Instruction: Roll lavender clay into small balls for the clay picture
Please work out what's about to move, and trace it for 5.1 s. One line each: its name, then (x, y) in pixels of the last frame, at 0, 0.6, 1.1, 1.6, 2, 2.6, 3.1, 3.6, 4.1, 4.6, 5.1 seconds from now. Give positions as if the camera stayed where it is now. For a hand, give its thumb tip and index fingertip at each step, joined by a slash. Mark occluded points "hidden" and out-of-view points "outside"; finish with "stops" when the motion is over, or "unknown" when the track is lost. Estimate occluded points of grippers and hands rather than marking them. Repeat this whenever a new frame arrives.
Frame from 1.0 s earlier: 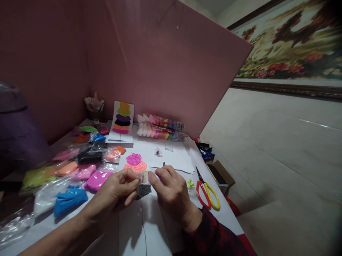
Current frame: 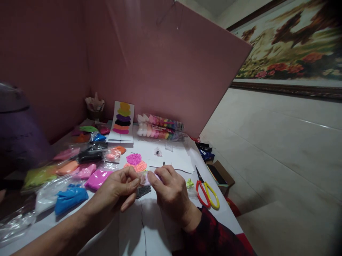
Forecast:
left hand: (145, 176)/(135, 185) (144, 173)/(138, 182) (145, 176)/(138, 180) (143, 176)/(139, 180) (144, 176)/(139, 179) (143, 177)/(138, 181) (145, 173)/(142, 178) (144, 176)/(135, 184) stops
right hand: (155, 178)/(147, 174) (157, 178)/(149, 174) (151, 183)/(149, 182) (150, 182)/(148, 183) (150, 182)/(147, 182) (151, 183)/(148, 183) (157, 175)/(152, 171) stops

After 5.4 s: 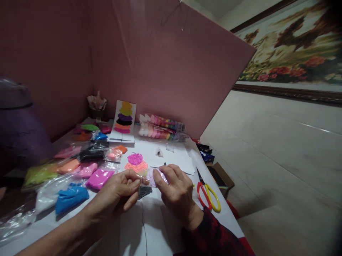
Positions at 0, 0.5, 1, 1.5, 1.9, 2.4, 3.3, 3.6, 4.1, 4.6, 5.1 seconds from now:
small plastic bag of lavender clay: (152, 178) (151, 181) (151, 181) (151, 182) (152, 180) (153, 177) (153, 179) (153, 179) (154, 182) (152, 185) (149, 186)
left hand: (145, 178)/(140, 185) (148, 176)/(141, 186) (147, 179)/(139, 181) (146, 179)/(138, 184) (146, 174)/(144, 177) (147, 176)/(145, 176) (149, 178)/(147, 169) (146, 182)/(151, 170) (147, 179)/(148, 177) (150, 184)/(149, 178) (144, 185)/(149, 176)
right hand: (162, 177)/(153, 171) (161, 180)/(152, 175) (161, 180)/(152, 175) (159, 181)/(152, 176) (166, 181)/(153, 174) (154, 176)/(155, 175) (155, 176)/(153, 177) (156, 175)/(156, 177) (157, 173)/(157, 179) (155, 176)/(156, 181) (154, 177)/(155, 182)

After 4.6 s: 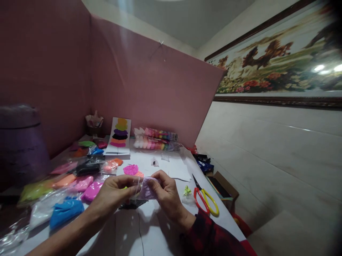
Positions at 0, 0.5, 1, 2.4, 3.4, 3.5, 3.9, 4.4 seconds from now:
small plastic bag of lavender clay: (147, 188) (144, 189) (146, 190) (150, 191) (146, 193) (146, 193) (148, 197) (149, 194)
left hand: (145, 186)/(144, 182) (139, 188)/(143, 179) (143, 190)/(145, 183) (146, 192)/(151, 183) (147, 189)/(149, 183) (148, 191)/(149, 185) (147, 197)/(145, 198) (148, 196)/(150, 191)

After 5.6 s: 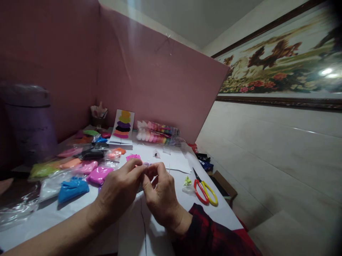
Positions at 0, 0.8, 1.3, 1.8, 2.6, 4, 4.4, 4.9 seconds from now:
small plastic bag of lavender clay: (147, 167) (146, 170) (152, 167) (150, 169) (152, 175) (150, 174) (149, 170) (150, 170)
left hand: (140, 173)/(148, 169) (141, 175)/(144, 178) (146, 171)/(150, 170) (149, 168)/(150, 168) (149, 179)/(148, 182) (146, 179)/(146, 180) (144, 172)/(147, 172) (146, 175)/(147, 176)
right hand: (144, 176)/(146, 174) (150, 184)/(144, 187) (156, 170)/(159, 157) (152, 166)/(158, 160) (154, 166)/(154, 165) (149, 170)/(150, 166) (145, 167)/(149, 171) (148, 168)/(149, 169)

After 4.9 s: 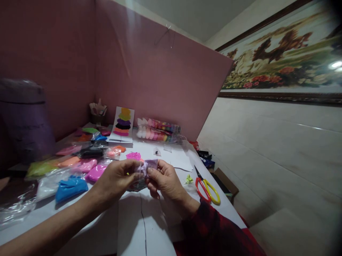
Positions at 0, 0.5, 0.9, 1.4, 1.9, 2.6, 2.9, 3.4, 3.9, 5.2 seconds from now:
small piece of lavender clay: hidden hidden hidden (136, 162) (141, 171) (137, 169) (137, 173) (134, 175) (135, 174) hidden
left hand: (146, 174)/(146, 175) (146, 177)/(143, 180) (147, 172)/(142, 179) (143, 162)/(139, 165) (146, 175)/(146, 178) (143, 171)/(143, 171) (140, 175)/(134, 179) (137, 177)/(133, 183) (138, 174)/(136, 181) (136, 148)/(122, 169)
right hand: (147, 167)/(149, 168) (146, 179)/(152, 174) (149, 172)/(153, 168) (155, 165)/(156, 163) (151, 167)/(153, 166) (153, 167)/(155, 166) (152, 170)/(155, 169) (150, 168)/(153, 172) (151, 171)/(153, 173) (153, 165)/(158, 167)

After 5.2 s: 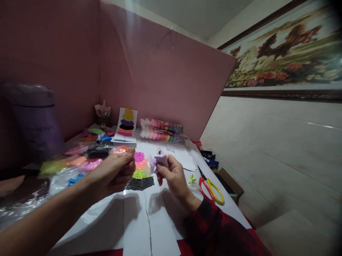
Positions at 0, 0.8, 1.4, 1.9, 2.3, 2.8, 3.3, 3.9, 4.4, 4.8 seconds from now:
small plastic bag of lavender clay: (158, 164) (158, 164) (159, 163) (158, 163) (156, 164) (155, 163) (151, 183) (147, 180) (146, 185) (146, 187)
left hand: (140, 148)/(127, 168) (146, 162)/(141, 166) (143, 164)/(136, 170) (148, 163)/(142, 169) (142, 158)/(133, 165) (146, 160)/(141, 166) (149, 170)/(141, 172) (149, 165)/(145, 168) (149, 168)/(145, 171) (147, 171)/(144, 174)
right hand: (157, 164)/(161, 166) (156, 165)/(161, 168) (159, 163)/(162, 166) (157, 165)/(160, 166) (157, 165)/(159, 165) (155, 167)/(158, 165) (153, 166)/(153, 169) (152, 167)/(153, 170) (150, 170)/(152, 173) (149, 171)/(152, 175)

